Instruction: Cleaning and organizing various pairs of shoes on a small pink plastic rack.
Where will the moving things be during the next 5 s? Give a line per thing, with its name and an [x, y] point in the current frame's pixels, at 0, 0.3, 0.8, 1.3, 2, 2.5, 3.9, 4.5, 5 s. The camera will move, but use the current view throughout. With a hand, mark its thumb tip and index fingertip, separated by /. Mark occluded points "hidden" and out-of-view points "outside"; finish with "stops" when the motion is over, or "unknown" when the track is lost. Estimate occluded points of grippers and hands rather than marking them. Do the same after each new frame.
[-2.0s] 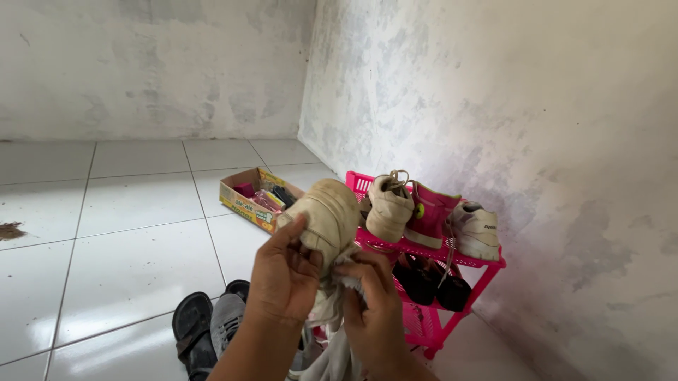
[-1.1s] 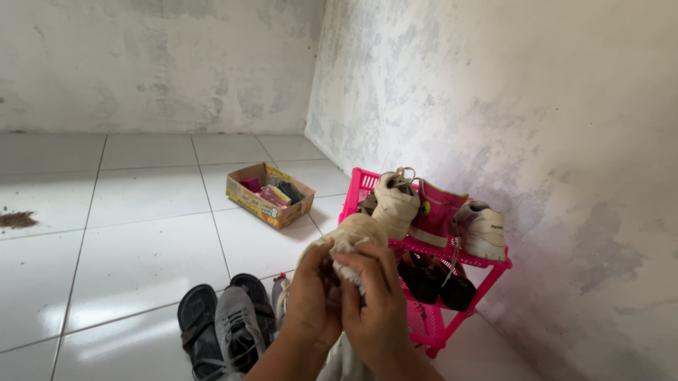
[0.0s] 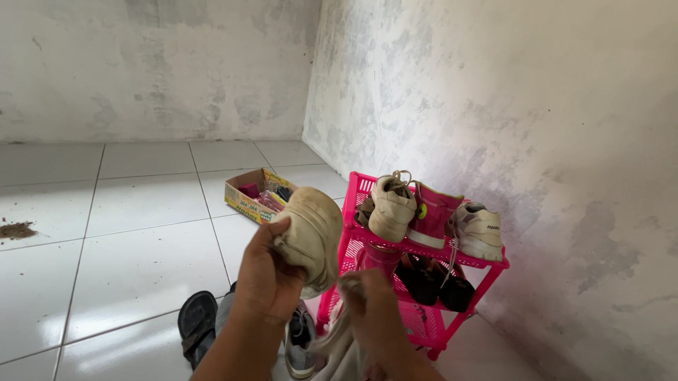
cream lace-up sneaker: [309, 235] [319, 240] [314, 233] [303, 235] [287, 234] [300, 226] [310, 236] [320, 210] [307, 218]
white cleaning cloth: [337, 339] [350, 317] [355, 326] [352, 316] [343, 325] [364, 329] [370, 334] [404, 325] [438, 322]
left hand: [281, 220]/[299, 215] [296, 228]/[304, 205] [309, 216]/[310, 207] [325, 226]/[333, 246] [319, 232]/[313, 258] [361, 274]/[340, 291] [363, 306]/[337, 298] [330, 301]/[321, 281] [324, 297]/[318, 275]
right hand: [347, 286]/[347, 273] [361, 259]/[363, 239] [362, 278]/[363, 266] [366, 263]/[367, 248] [355, 286]/[352, 266] [368, 272]/[364, 260] [374, 259]/[372, 256] [412, 260]/[405, 261] [445, 261]/[439, 262]

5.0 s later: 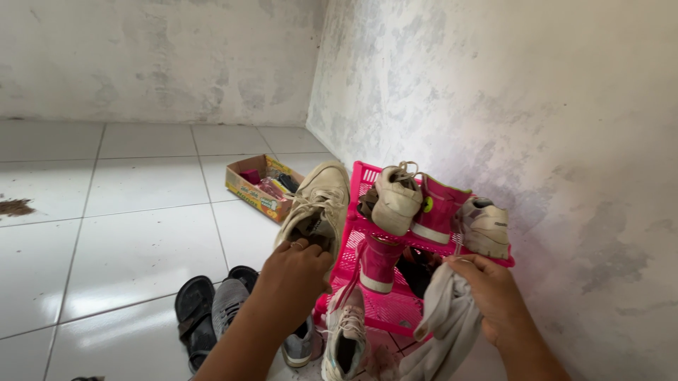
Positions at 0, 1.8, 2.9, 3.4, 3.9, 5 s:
cream lace-up sneaker: [316, 210] [384, 324] [392, 318] stops
white cleaning cloth: [445, 323] [479, 312] [473, 313] [451, 309] [486, 305] [480, 318]
left hand: [329, 292]/[324, 270] outside [344, 215]/[361, 226] [304, 175]/[317, 194] [444, 263]/[433, 273] [402, 242]/[399, 242]
right hand: [456, 261]/[449, 261] [479, 267]/[476, 273] [488, 250]/[481, 266] [483, 245]/[475, 250] [497, 240]/[505, 224] [482, 300]/[479, 283]

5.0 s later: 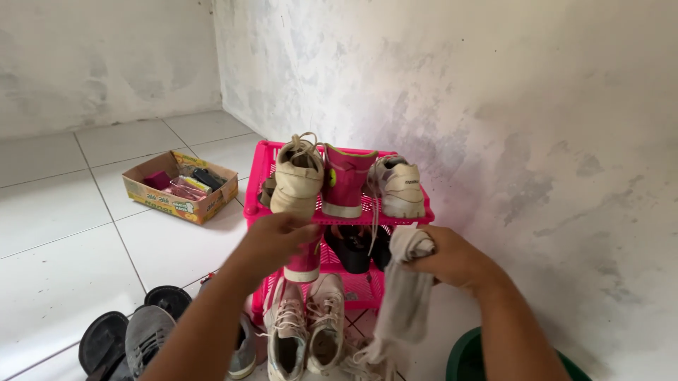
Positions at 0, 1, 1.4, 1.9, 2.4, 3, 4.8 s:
white cleaning cloth: [403, 291] [364, 337] stops
pink plastic shoe rack: [337, 235] [337, 235] [335, 227] [329, 224] stops
chunky white sneaker: [397, 186] [397, 186] [397, 186] [397, 186] [403, 178] [375, 131] [74, 177]
cream lace-up sneaker: [297, 180] [297, 180] [297, 180] [297, 180] [297, 180] [294, 166] [200, 281]
left hand: [312, 229]/[313, 226] [273, 226]/[250, 189] [275, 223]/[247, 181] [275, 229]/[249, 180] [263, 220]/[243, 184] [317, 171]/[291, 143] [82, 182]/[45, 179]
right hand: [406, 268]/[403, 249] [408, 255]/[425, 233] [416, 231]/[427, 230] [415, 185]/[445, 159] [389, 199]/[425, 164] [370, 186]/[445, 147] [237, 338]/[235, 321]

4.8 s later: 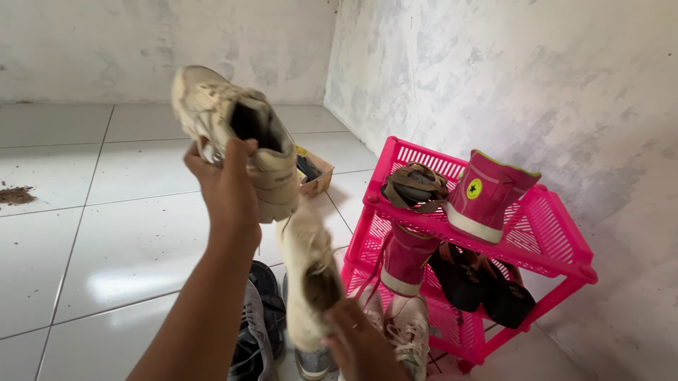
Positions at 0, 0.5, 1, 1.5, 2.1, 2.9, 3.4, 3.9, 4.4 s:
chunky white sneaker: [238, 138] [312, 193] [339, 187] [358, 187] [268, 165] [307, 198] [337, 206] [336, 181] [410, 178]
cream lace-up sneaker: [310, 275] [290, 334] [297, 299] stops
pink high-top sneaker with green lining: [487, 196] [487, 196] [487, 196] [518, 202] [382, 247] [340, 274] stops
chunky white sneaker: [369, 309] [369, 309] [369, 309] [369, 309] [369, 309] [369, 309] [366, 349] [384, 326] [463, 229]
left hand: [247, 143]/[210, 136] [309, 191]/[292, 182] [339, 189]/[322, 174] [355, 186]/[341, 167] [265, 170]/[246, 159] [301, 191]/[290, 188] [330, 203]/[321, 194] [354, 201]/[348, 183] [356, 173]/[373, 169]
right hand: [331, 349]/[333, 330] [312, 359]/[304, 339] [450, 215]/[519, 181] [527, 212]/[589, 195] [405, 283]/[441, 256] [360, 328]/[359, 279] outside unknown

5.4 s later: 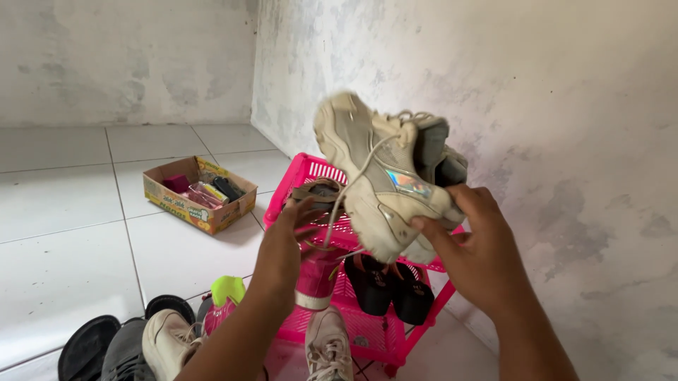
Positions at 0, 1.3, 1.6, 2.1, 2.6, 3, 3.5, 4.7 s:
chunky white sneaker: [447, 185] [433, 220] stops
chunky white sneaker: [379, 175] [390, 198] [388, 208] [387, 206] stops
brown strappy sandals: [315, 198] [315, 198] [315, 198] [321, 200] [327, 200] [330, 195] [334, 187] [327, 186]
left hand: [290, 203]/[317, 202] [309, 278]/[307, 235] [308, 245]/[298, 211] [317, 224]/[286, 191] [343, 209]/[294, 186] [347, 222]/[304, 188] [336, 221]/[306, 182] [342, 212]/[325, 207]
right hand: [413, 224]/[428, 202] [373, 229]/[402, 188] [368, 253]/[378, 222] [363, 261]/[367, 233] stops

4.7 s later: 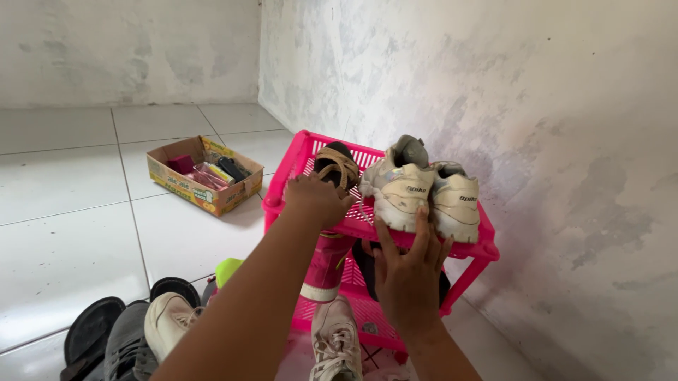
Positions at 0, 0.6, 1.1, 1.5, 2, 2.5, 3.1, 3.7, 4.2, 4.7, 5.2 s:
pink high-top sneaker with green lining: [226, 278] [226, 278] [222, 340] [213, 336] [165, 251] [191, 169] [229, 143] [305, 163] [311, 162] [316, 153] [316, 153]
brown strappy sandals: [335, 169] [303, 183] [303, 183] [303, 183] [303, 183] [303, 183] [303, 183] hidden hidden hidden hidden
pink high-top sneaker with green lining: [324, 268] [324, 268] [324, 268] [314, 260] [319, 271] [368, 300] [343, 179] [359, 185] [365, 181] stops
left hand: [352, 197]/[334, 193] [241, 277]/[210, 260] [254, 303]/[209, 302] [216, 306]/[214, 291] [174, 255]/[165, 230] [179, 206]/[170, 146] [205, 171]/[192, 122] [322, 168]/[265, 142] [332, 219]/[294, 155] [330, 212]/[288, 158] [330, 208]/[284, 167]
right hand: [376, 254]/[378, 218] [369, 251]/[373, 223] [351, 258]/[364, 228] [288, 287]/[319, 228] [312, 306]/[333, 242] [420, 341]/[434, 251] [330, 218]/[345, 160] [333, 226]/[372, 166] [347, 223]/[377, 196] [351, 238]/[367, 218] [346, 250]/[371, 205]

